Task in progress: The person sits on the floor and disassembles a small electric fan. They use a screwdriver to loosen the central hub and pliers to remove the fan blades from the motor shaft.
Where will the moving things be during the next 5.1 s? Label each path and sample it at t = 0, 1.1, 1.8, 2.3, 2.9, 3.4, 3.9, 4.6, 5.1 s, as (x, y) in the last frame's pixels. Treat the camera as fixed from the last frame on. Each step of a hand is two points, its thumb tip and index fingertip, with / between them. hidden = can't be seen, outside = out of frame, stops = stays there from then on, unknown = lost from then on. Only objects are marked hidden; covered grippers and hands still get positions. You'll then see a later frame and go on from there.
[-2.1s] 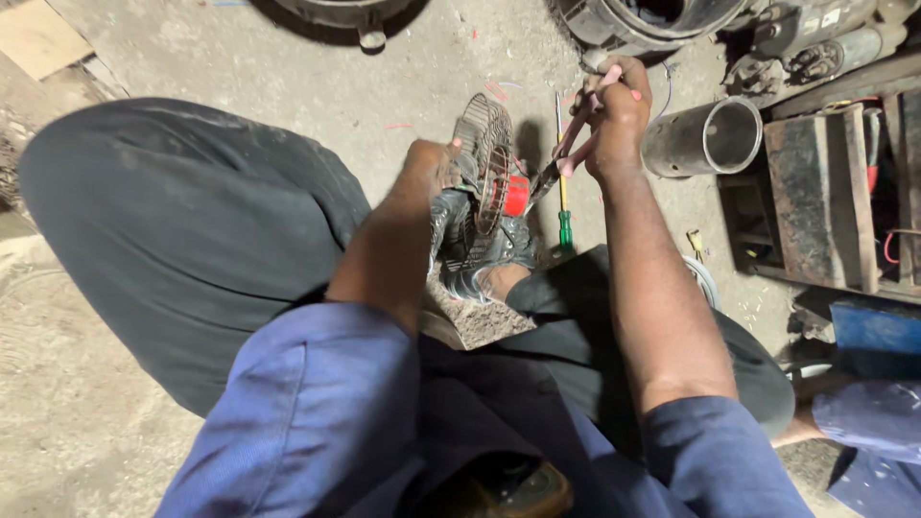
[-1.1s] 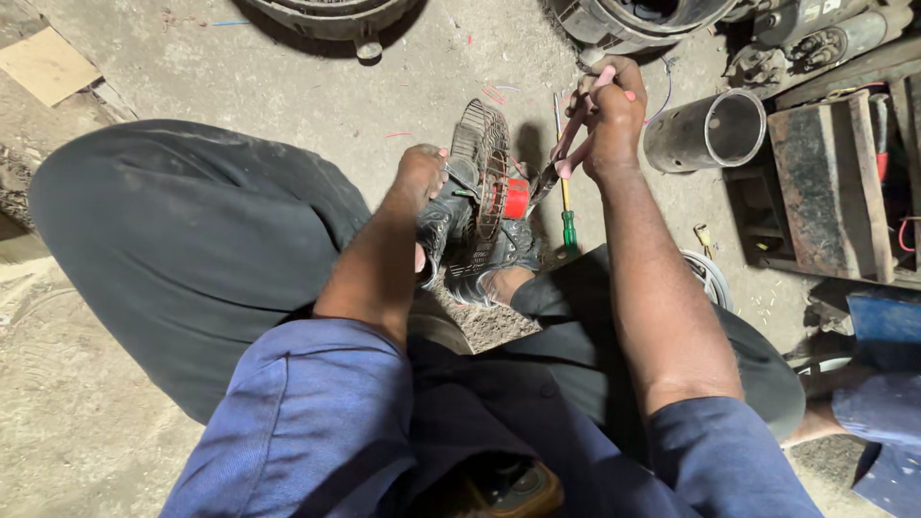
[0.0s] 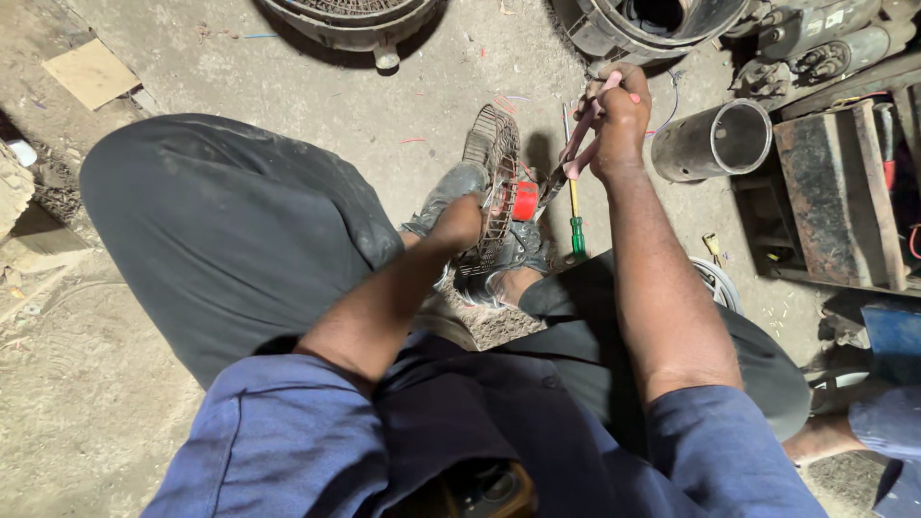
small metal wrench: hidden hidden hidden (488, 181) (478, 167) (469, 155) hidden hidden hidden
left hand: (488, 206)/(488, 203) (491, 217)/(482, 218) (490, 140)/(496, 147) (508, 195)/(513, 173) (489, 131)/(487, 127) (474, 159)/(466, 146) (471, 209)/(469, 209) (487, 221)/(491, 211) (482, 207)/(481, 209)

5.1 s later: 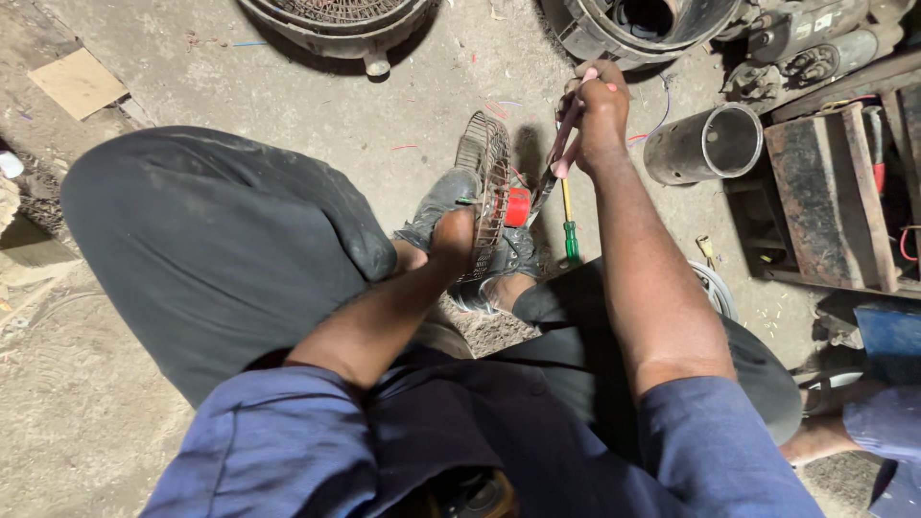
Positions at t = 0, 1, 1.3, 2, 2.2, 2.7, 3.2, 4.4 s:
left hand: (474, 212)/(474, 215) (508, 192)/(517, 198) (492, 172)/(512, 177) (481, 132)/(483, 140) (461, 144)/(461, 150) (464, 224)/(456, 219) (481, 132)/(482, 139) (477, 182)/(474, 189)
right hand: (583, 87)/(579, 74) (589, 99)/(586, 87) (598, 107)/(593, 88) (596, 110)/(592, 89) (598, 103)/(592, 86) (593, 97)/(590, 87) (572, 124)/(570, 101) (596, 111)/(591, 89)

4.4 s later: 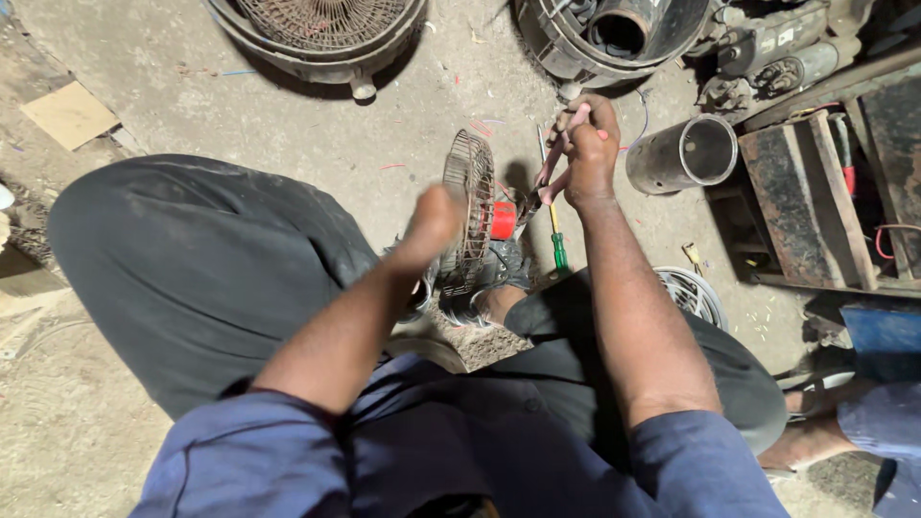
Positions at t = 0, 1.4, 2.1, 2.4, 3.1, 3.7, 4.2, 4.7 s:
pink-handled pliers: (548, 180) (552, 186) (547, 201) (546, 201) (540, 197) (540, 185) stops
small metal wrench: hidden (451, 195) hidden hidden hidden hidden hidden (459, 173)
left hand: (466, 199)/(463, 205) (449, 158)/(446, 160) (480, 213)/(474, 202) (468, 206)/(466, 206) (475, 209)/(466, 204) (483, 211)/(466, 202) (483, 210)/(464, 202) (468, 162)/(460, 172)
right hand: (577, 126)/(571, 106) (600, 155)/(614, 131) (599, 180)/(594, 132) (593, 178)/(585, 131) (580, 168)/(572, 126) (573, 126)/(563, 106) (563, 128)/(571, 94) (571, 111)/(566, 104)

